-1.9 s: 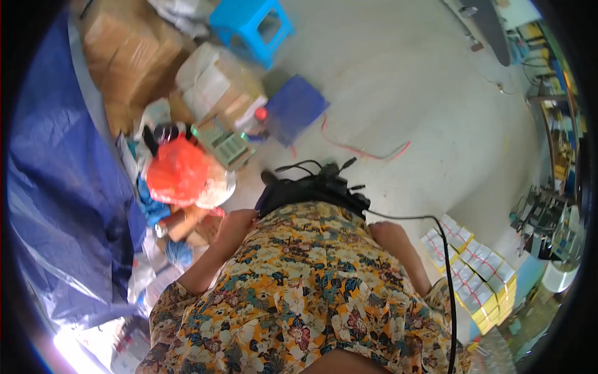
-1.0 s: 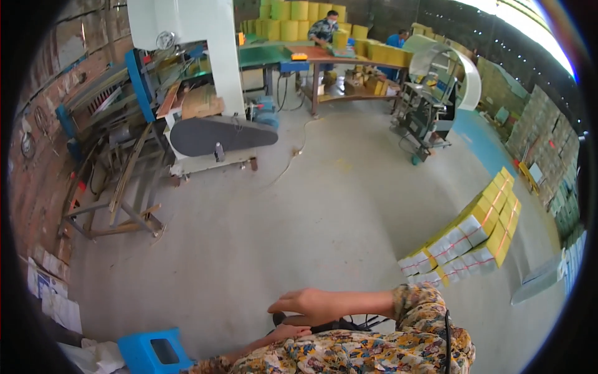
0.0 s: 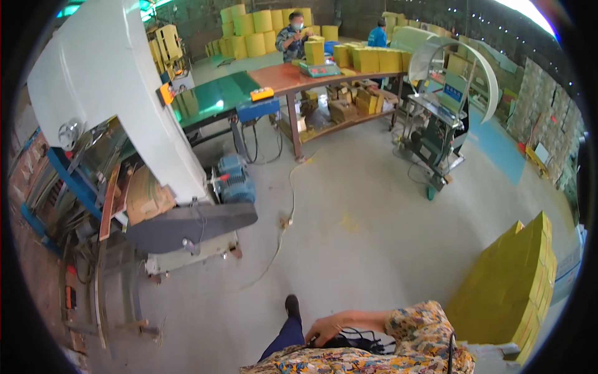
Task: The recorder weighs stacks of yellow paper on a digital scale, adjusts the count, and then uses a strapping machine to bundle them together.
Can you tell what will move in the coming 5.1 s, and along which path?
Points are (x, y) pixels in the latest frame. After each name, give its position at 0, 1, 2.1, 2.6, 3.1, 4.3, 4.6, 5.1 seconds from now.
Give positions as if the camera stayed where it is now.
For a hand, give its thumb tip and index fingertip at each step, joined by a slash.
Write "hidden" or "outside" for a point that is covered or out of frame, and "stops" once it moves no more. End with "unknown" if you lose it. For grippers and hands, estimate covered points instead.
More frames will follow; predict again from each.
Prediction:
few embossed yellow sheets: hidden hidden hidden hidden hidden (346, 70) (348, 68) (337, 51)
left hand: (258, 350)/(261, 345) (362, 165)/(361, 166) (346, 92)/(343, 94) (334, 91)/(331, 89) (344, 72)/(343, 73) (346, 71)/(343, 69) (345, 70)/(342, 69) (332, 54)/(329, 55)
right hand: (317, 347)/(306, 345) (365, 148)/(361, 152) (373, 100)/(371, 103) (369, 93)/(368, 95) (354, 80)/(353, 81) (351, 73)/(350, 74) (354, 71)/(352, 70) (344, 55)/(342, 54)

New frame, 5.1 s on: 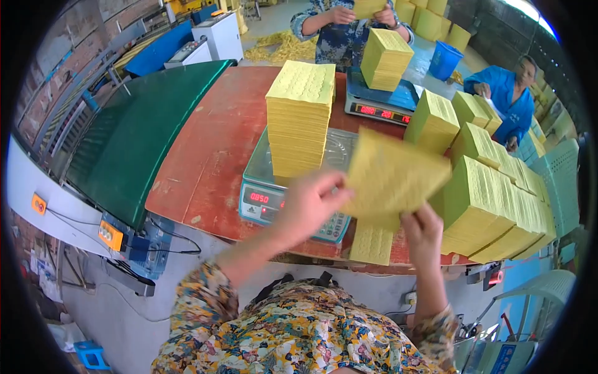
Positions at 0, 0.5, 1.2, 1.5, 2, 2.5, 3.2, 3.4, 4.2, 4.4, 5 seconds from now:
few embossed yellow sheets: (394, 178) (308, 71) (308, 79) (308, 77) hidden hidden hidden hidden hidden hidden hidden
few embossed yellow sheets: hidden hidden hidden hidden hidden hidden hidden (375, 231) (376, 244) (383, 239) (310, 62)
left hand: (349, 195)/(340, 186) (283, 66)/(279, 76) (283, 74)/(279, 82) (282, 69)/(282, 69) (217, 217)/(221, 219) (238, 218)/(242, 218) (366, 261)/(370, 253) (369, 255)/(369, 251) (359, 257)/(352, 248) (358, 248)/(357, 254) (285, 57)/(278, 69)
right hand: (403, 216)/(401, 203) (332, 76)/(336, 72) (332, 86)/(339, 80) (337, 84)/(342, 79) (401, 226)/(398, 221) (393, 233)/(389, 226) (412, 256)/(408, 250) (408, 262)/(405, 257) (395, 260)/(394, 251) (402, 257)/(400, 247) (338, 63)/(340, 59)

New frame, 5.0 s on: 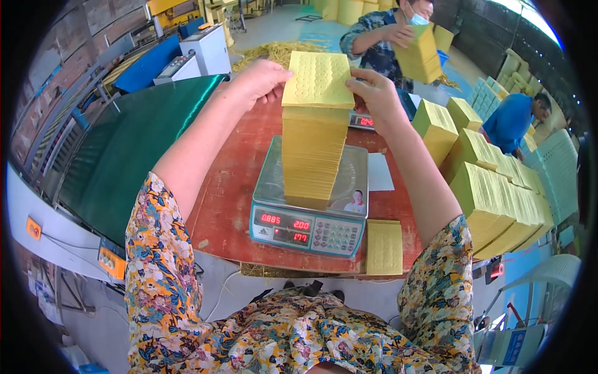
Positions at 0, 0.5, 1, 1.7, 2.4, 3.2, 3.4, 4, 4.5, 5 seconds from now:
tall stack of yellow paper: (314, 140) (314, 140) (314, 140) (314, 140) (314, 140) (314, 131) (308, 136) (325, 160) (393, 182) (411, 187)
few embossed yellow sheets: (319, 79) (320, 92) (321, 93) hidden hidden hidden hidden hidden hidden hidden
left hand: (293, 74)/(286, 86) (294, 88)/(285, 99) (295, 86)/(285, 101) (225, 249)/(228, 263) (258, 248)/(261, 264) (294, 77)/(301, 88) (294, 89)/(301, 102) (324, 111)/(332, 127) (391, 135)/(395, 145) (421, 149)/(418, 164)
right hand: (348, 81)/(348, 75) (347, 96)/(349, 89) (350, 100)/(353, 88) (390, 238)/(387, 231) (413, 271)/(409, 265) (348, 151)/(343, 146) (331, 147)/(329, 143) (338, 229)/(325, 225) (419, 229)/(407, 222) (428, 228)/(417, 223)

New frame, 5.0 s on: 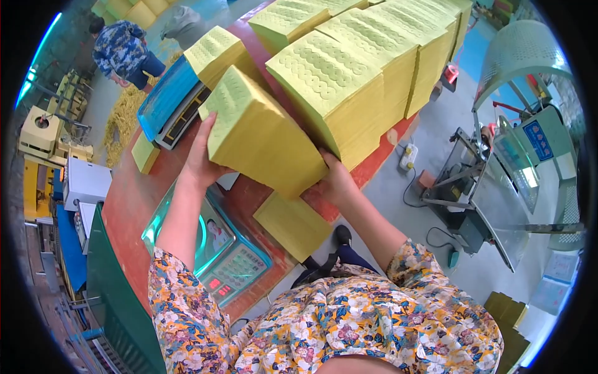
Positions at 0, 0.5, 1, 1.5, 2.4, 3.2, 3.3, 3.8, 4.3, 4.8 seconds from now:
tall stack of yellow paper: (262, 136) (280, 139) (279, 131) stops
thin pile of yellow paper: (292, 224) (291, 223) (280, 235) (274, 231) stops
left hand: (211, 115)/(237, 118) (242, 112)/(260, 117) (240, 108)/(264, 119) (200, 152)/(189, 128) (457, 293)/(465, 286) (496, 258)/(510, 244) (497, 260)/(509, 245) (497, 262)/(508, 247) (504, 264)/(513, 250) (402, 293)/(399, 285)
right hand: (322, 151)/(309, 152) (331, 233)/(334, 220) (314, 247)/(317, 238) (342, 245)/(346, 231) (431, 293)/(430, 288) (486, 249)/(489, 242) (485, 244)/(488, 238) (482, 241)/(483, 235) (449, 281)/(443, 281) (425, 263)/(416, 258)

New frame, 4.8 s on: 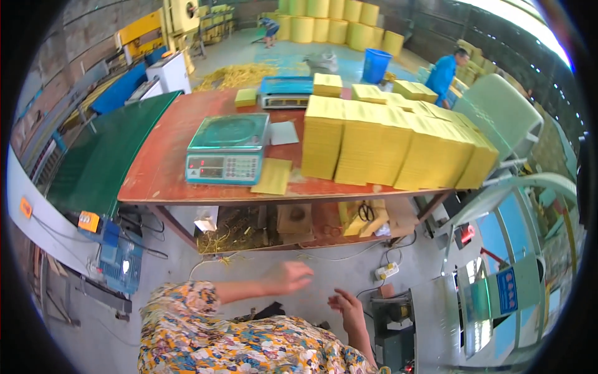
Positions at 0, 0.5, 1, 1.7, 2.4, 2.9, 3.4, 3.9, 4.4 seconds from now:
thin pile of yellow paper: (272, 176) (272, 176) (272, 176) (272, 176) (249, 174) (250, 166) stops
teal digital scale with steel pan: (228, 149) (228, 149) (228, 149) (211, 147) (206, 151) stops
thin pile of white paper: (283, 133) (283, 133) (283, 133) (283, 133) (286, 138) (283, 147) (282, 184) (287, 194) (236, 149)
left hand: (308, 282)/(310, 275) (277, 163)/(277, 159) (260, 108)/(258, 101) (226, 126)/(222, 121) (287, 155)/(293, 134) (287, 145)/(288, 132) (285, 184)/(289, 166) (276, 213)/(271, 204) (225, 152)/(230, 150)
right hand: (339, 297)/(335, 291) (296, 208)/(291, 202) (291, 187)/(293, 178) (238, 160)/(249, 148) (255, 191)/(262, 174) (284, 203)/(289, 191) (296, 209)/(291, 211) (299, 214)/(296, 215) (264, 169)/(261, 166)

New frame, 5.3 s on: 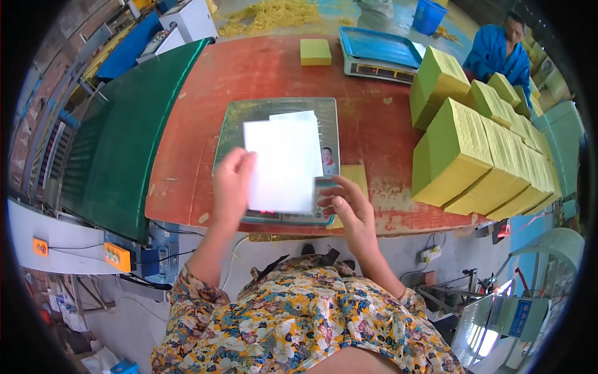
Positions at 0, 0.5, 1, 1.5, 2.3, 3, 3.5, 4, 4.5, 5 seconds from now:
white paper sheet: (279, 166) (365, 201) (358, 208) (357, 203) (379, 211) (463, 193) (448, 214) (441, 220) (438, 221) (435, 223)
white paper sheet: hidden hidden (291, 145) (290, 153) (378, 160) (454, 116) (443, 122) (439, 125) (440, 125) (460, 132)
left hand: (256, 157)/(252, 167) (299, 178)/(300, 150) (295, 174)/(297, 161) (282, 154)/(276, 158) (340, 173)/(337, 164) (444, 91)/(444, 95) (437, 104)/(432, 96) (434, 107)/(429, 94) (432, 107)/(430, 96) (465, 106)/(467, 92)
right hand: (336, 197)/(331, 184) (371, 212)/(368, 203) (365, 218)/(362, 209) (364, 213)/(360, 204) (386, 212)/(374, 198) (474, 212)/(475, 199) (461, 221)/(463, 210) (454, 224)/(454, 215) (451, 224)/(451, 215) (448, 225)/(446, 219)

